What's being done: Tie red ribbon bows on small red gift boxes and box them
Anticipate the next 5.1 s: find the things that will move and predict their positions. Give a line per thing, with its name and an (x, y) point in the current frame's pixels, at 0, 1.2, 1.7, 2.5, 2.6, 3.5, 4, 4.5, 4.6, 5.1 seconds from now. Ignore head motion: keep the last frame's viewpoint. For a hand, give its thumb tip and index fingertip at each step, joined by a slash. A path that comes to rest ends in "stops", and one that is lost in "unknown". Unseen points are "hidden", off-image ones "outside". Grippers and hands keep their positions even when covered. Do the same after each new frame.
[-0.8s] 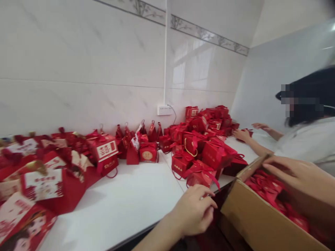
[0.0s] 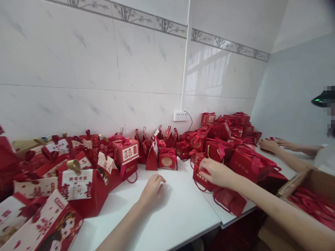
red gift box with bow and gold rope handles: (216, 150) (207, 151) (155, 187) (156, 189) (157, 186) (154, 173) (153, 173) (152, 173) (152, 172) (156, 171)
left hand: (161, 185)/(165, 184) (162, 188)/(168, 188) (138, 170)/(140, 172) (147, 174)/(142, 181) (145, 173)/(141, 181) (146, 175)/(145, 176) (157, 183)/(158, 183) (157, 184)/(159, 184) (157, 183)/(158, 184) (139, 172)/(139, 175)
right hand: (201, 171)/(202, 173) (205, 152)/(202, 134) (156, 187)/(150, 165) (160, 172)/(168, 178) (161, 171)/(168, 176) (156, 187)/(162, 157) (155, 184)/(165, 160) (155, 184)/(165, 161) (155, 184)/(164, 161) (155, 183)/(165, 157)

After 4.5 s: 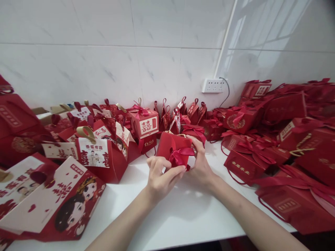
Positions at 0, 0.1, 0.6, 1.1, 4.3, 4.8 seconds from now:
red gift box with bow and gold rope handles: (173, 151) (174, 150) (177, 148) (207, 149) hidden hidden
left hand: (181, 167)/(183, 168) (181, 166)/(183, 167) (158, 149)/(158, 152) (161, 149)/(160, 153) (303, 229)/(286, 227) (206, 196)/(205, 202)
right hand: (177, 164)/(194, 139) (177, 165)/(193, 139) (177, 163)/(193, 134) (218, 147)/(190, 153) unknown

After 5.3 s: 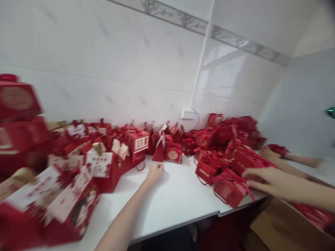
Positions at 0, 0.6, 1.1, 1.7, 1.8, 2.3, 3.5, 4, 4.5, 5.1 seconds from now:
red gift box with bow and red cord handles: (225, 133) (225, 133) (226, 129) (170, 151) (158, 167) (158, 165) (158, 162) stops
left hand: (167, 166)/(165, 172) (167, 167)/(163, 174) (167, 168)/(164, 174) (143, 160)/(144, 159) (136, 157)/(138, 156) (156, 169)/(151, 154) (149, 159)/(148, 163) (149, 158)/(147, 161) (150, 158)/(148, 164) (149, 159)/(148, 164)
right hand: (249, 182)/(247, 186) (229, 130)/(240, 121) (226, 127)/(233, 115) (172, 154)/(178, 134) (160, 170)/(162, 150) (162, 176)/(165, 152) (167, 160)/(171, 164) stops

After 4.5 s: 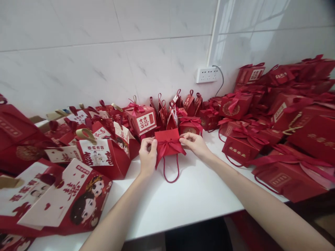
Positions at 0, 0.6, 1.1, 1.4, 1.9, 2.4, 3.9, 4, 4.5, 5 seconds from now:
red gift box with bow and red cord handles: (168, 143) (167, 141) (171, 145) (171, 143) (171, 143) (174, 143) (175, 144) (174, 143) (178, 133) (189, 132)
left hand: (155, 138)/(154, 144) (154, 139)/(154, 145) (157, 141)/(155, 145) (173, 151)/(171, 153) (174, 154)/(174, 157) (181, 165)/(183, 164) (182, 166)/(184, 167) (182, 166)/(183, 167) (152, 136)/(150, 144) (164, 143)/(165, 143)
right hand: (179, 138)/(184, 141) (178, 139)/(184, 141) (174, 157)/(179, 125) (173, 156)/(179, 126) (172, 158)/(178, 126) (176, 160)/(190, 126) (176, 161)/(190, 127) (176, 160)/(189, 127) (180, 148)/(192, 118) (189, 130)/(176, 135)

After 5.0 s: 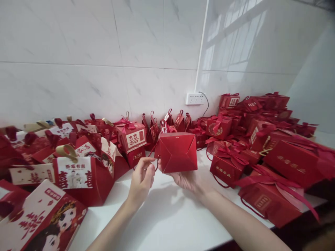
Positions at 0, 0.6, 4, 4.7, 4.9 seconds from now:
red gift box with bow and red cord handles: (178, 152) (165, 158) hidden hidden hidden
red gift box with bow and no handles: (293, 162) (293, 162) hidden (160, 157) (154, 163)
left hand: (153, 163)/(154, 163) (139, 159)/(144, 159) (172, 185)/(173, 187) (135, 158)/(139, 151) (145, 159)/(143, 152)
right hand: (178, 151)/(166, 155) (166, 172)/(180, 139) unknown

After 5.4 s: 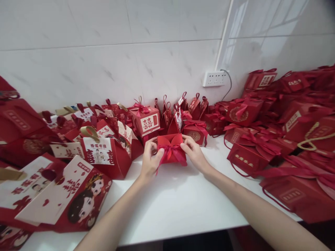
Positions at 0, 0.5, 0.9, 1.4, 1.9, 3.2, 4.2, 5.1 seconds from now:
red gift box with bow and no handles: (171, 149) (172, 147) (171, 148) (169, 149) (171, 150) (192, 132) (171, 147) (175, 153)
left hand: (163, 147)/(157, 151) (160, 143)/(158, 150) (159, 143)/(156, 150) (172, 155)/(169, 157) (178, 163)/(178, 164) (170, 167)/(175, 166) (157, 145)/(156, 149) (181, 166)/(175, 165)
right hand: (181, 142)/(187, 148) (182, 143)/(189, 147) (180, 155)/(181, 137) (175, 163)/(176, 133) (174, 165)/(180, 134) (201, 129)/(185, 132) (179, 162)/(184, 129) unknown

